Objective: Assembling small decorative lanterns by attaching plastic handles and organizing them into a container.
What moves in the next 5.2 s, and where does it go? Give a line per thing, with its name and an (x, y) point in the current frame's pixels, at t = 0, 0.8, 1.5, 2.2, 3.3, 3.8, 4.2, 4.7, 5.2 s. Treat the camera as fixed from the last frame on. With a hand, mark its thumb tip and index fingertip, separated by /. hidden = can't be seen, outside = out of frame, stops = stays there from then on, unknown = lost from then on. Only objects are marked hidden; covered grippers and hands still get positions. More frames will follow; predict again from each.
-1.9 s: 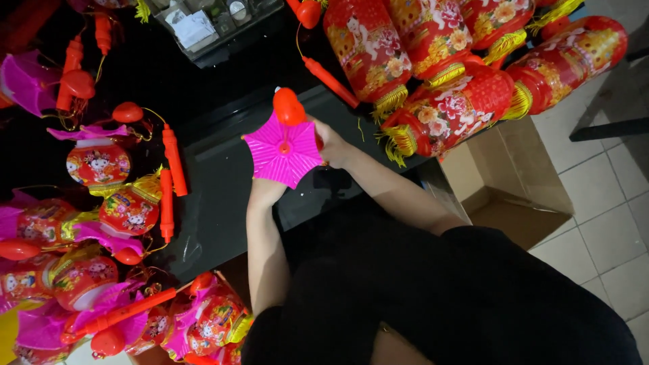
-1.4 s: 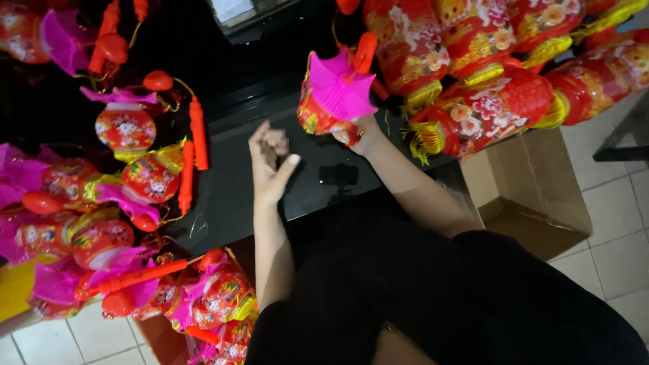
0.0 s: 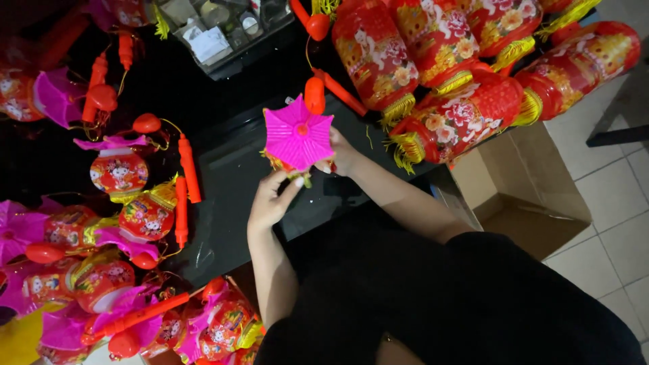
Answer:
small red lantern with pink roof and yellow tassel: (297, 140) (287, 154) (276, 135) (302, 113) (255, 146) (239, 145) (224, 150) (217, 152) (201, 208)
red plastic lantern handle: hidden hidden hidden (326, 67) (326, 110) (323, 110) (314, 118) (307, 123) (306, 121)
left hand: (303, 184)/(308, 172) (306, 183)/(267, 143) (296, 162)/(262, 137) (266, 153)/(259, 138) (275, 161)/(227, 142) (266, 151)/(209, 149) (249, 151)/(193, 152) (241, 150)/(185, 154) (300, 138)/(286, 127)
right hand: (380, 161)/(377, 127) (300, 163)/(298, 118) (292, 154)/(281, 116) (304, 148)/(290, 116) (328, 96)/(309, 109) (329, 103)/(306, 104) (313, 109)/(299, 112) (305, 115)/(293, 117) (303, 113)/(293, 115)

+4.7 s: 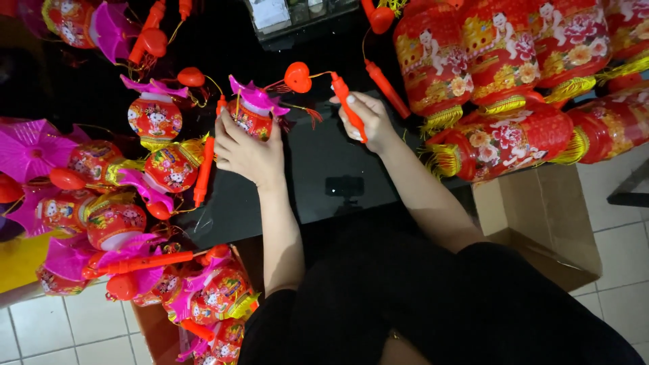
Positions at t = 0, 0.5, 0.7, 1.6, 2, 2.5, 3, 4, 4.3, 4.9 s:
small red lantern with pink roof and yellow tassel: (253, 116) (224, 163) stops
red plastic lantern handle: (349, 106) (347, 105) (342, 111) (313, 100) (320, 101) (320, 100) (321, 102) stops
left hand: (276, 120)/(224, 110) (340, 119)/(329, 105) (323, 101)/(324, 84) (297, 99)/(299, 84) (296, 99)/(298, 84) (296, 97)/(298, 83) (299, 98)/(300, 84) (300, 100)/(301, 85) (299, 98)/(302, 86) (281, 90)/(297, 97)
right hand: (349, 98)/(335, 98) (347, 96)/(336, 95) (342, 105)/(331, 97) (336, 106)/(340, 118) (337, 111)/(345, 110) (337, 110)/(345, 108) (335, 109)/(333, 110) (340, 108)/(332, 108) (335, 108)/(335, 97) (329, 112)/(326, 116)

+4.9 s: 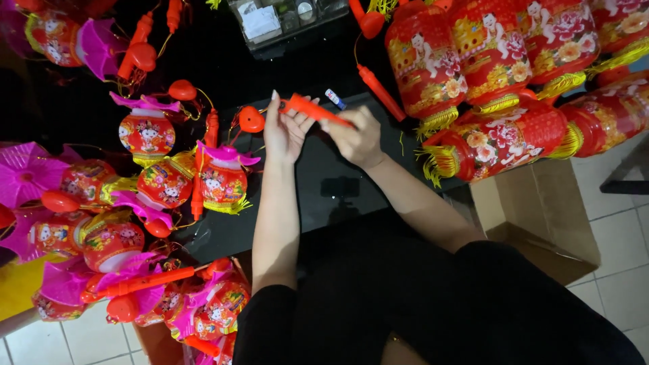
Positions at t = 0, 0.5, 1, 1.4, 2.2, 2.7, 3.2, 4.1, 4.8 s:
red plastic lantern handle: (320, 113) (310, 107) (318, 117) (323, 115) (316, 108) (335, 88) (314, 104) stops
small blue and white battery: (335, 98) (335, 98) (338, 93) (349, 84) hidden hidden hidden hidden hidden
left hand: (277, 98)/(293, 104) (296, 102)/(307, 107) (308, 108)/(314, 116) (314, 103)/(318, 112) (302, 101)/(313, 107) (278, 96)/(295, 101) (293, 94)/(294, 89) (304, 100)/(296, 84) (306, 102)/(297, 85)
right hand: (328, 118)/(326, 123) (330, 118)/(332, 119) (331, 92)/(332, 83) (356, 69)/(353, 65) (322, 109)/(318, 88) (334, 95)/(331, 79) (317, 110)/(312, 95) (320, 119)/(317, 97) (318, 116)/(315, 101)

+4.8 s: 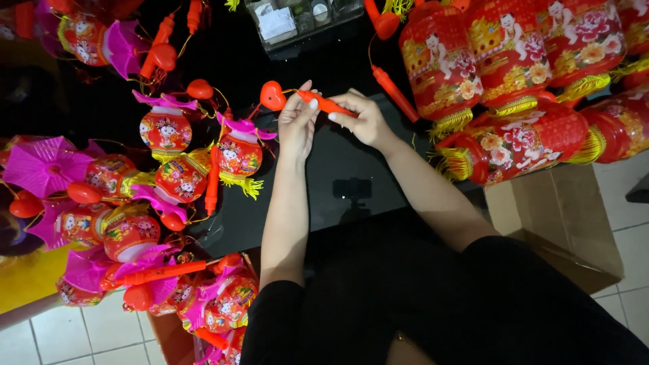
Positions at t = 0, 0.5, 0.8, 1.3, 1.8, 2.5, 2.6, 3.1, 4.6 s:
small red lantern with pink roof and yellow tassel: (241, 153) (241, 153) (241, 153) (241, 153) (241, 153) (303, 108) (306, 118) (318, 161) (315, 155)
red plastic lantern handle: (328, 104) (326, 108) (325, 106) (328, 111) (338, 119) (384, 99) (386, 102) (423, 152) (374, 133)
left hand: (317, 103)/(309, 85) (319, 103)/(310, 93) (320, 104)/(313, 88) (321, 106)/(316, 94) (321, 107)/(321, 93) (342, 142)/(334, 125) (337, 140)/(303, 98) (349, 171)/(313, 106) (293, 134)/(343, 118)
right hand: (328, 117)/(326, 101) (325, 122)/(327, 101) (332, 114)/(324, 105) (326, 124)/(329, 104) (339, 109)/(327, 111) (388, 100)/(361, 59) (397, 103)/(353, 65) (447, 161)/(422, 150) (384, 114)/(363, 122)

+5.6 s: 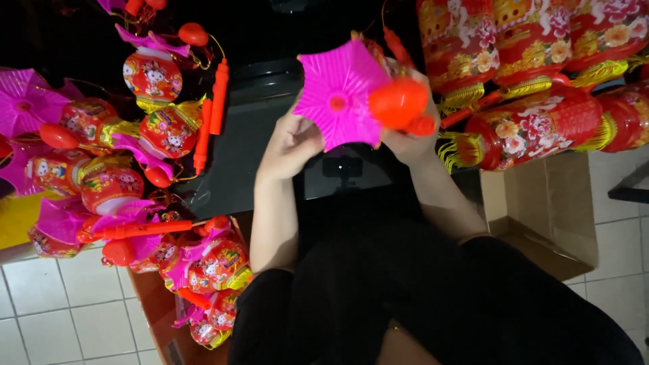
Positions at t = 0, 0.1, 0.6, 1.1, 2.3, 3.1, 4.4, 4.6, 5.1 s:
small red lantern with pink roof and yellow tassel: (345, 96) (352, 102) (353, 117) (345, 108) (327, 55) (344, 40) (353, 42) (358, 40) (368, 35)
red plastic lantern handle: (418, 125) (412, 144) (408, 152) (401, 91) (367, 55) (383, 57) (389, 58) (393, 57) (402, 52)
left hand: (332, 140)/(331, 98) (309, 156)/(322, 85) (351, 173)/(327, 84) (346, 138)/(334, 80) (339, 89)/(321, 56) (334, 82)/(340, 76) (351, 98)/(359, 78) (345, 92)/(358, 82) (317, 89)/(335, 83)
right hand: (396, 116)/(404, 68) (396, 112)/(388, 86) (388, 126)/(393, 118) (355, 114)/(365, 71) (351, 52)/(356, 32) (370, 47)/(371, 27) (384, 48)/(372, 35) (390, 47)/(378, 37) (399, 46)/(386, 36)

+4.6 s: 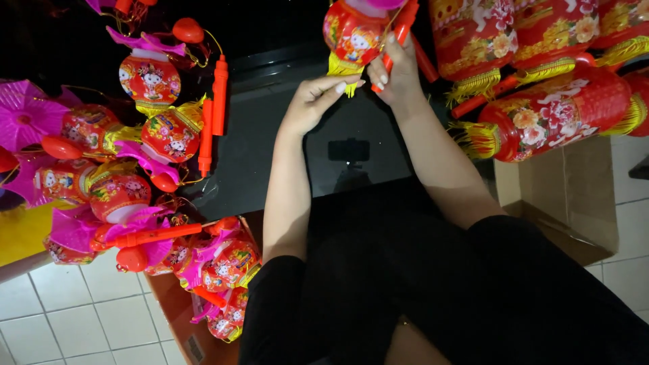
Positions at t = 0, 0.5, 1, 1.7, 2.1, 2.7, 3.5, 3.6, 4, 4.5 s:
small red lantern with pink roof and yellow tassel: (356, 30) (367, 25) (348, 39) (374, 19) (338, 54) (365, 32) (303, 47) (305, 47) (319, 68) (312, 57)
red plastic lantern handle: (394, 47) (404, 40) (387, 54) (408, 39) (378, 60) (399, 47) (359, 60) (358, 59) (363, 56) (363, 69)
left hand: (345, 88)/(358, 77) (314, 89)/(333, 80) (355, 100)/(363, 77) (324, 76)/(335, 87) (353, 90)/(330, 53) (314, 76)/(306, 44) (273, 59)/(311, 40) (277, 60)/(311, 42) (326, 101)/(315, 59) (324, 73)/(284, 43)
right hand: (391, 36)/(378, 26) (400, 34)/(387, 24) (382, 40)/(369, 35) (412, 28)/(388, 20) (370, 52)/(361, 30) (400, 37)/(381, 33) (368, 33)/(335, 41) (364, 37)/(337, 39) (362, 54)/(349, 37) (354, 75)/(352, 55)

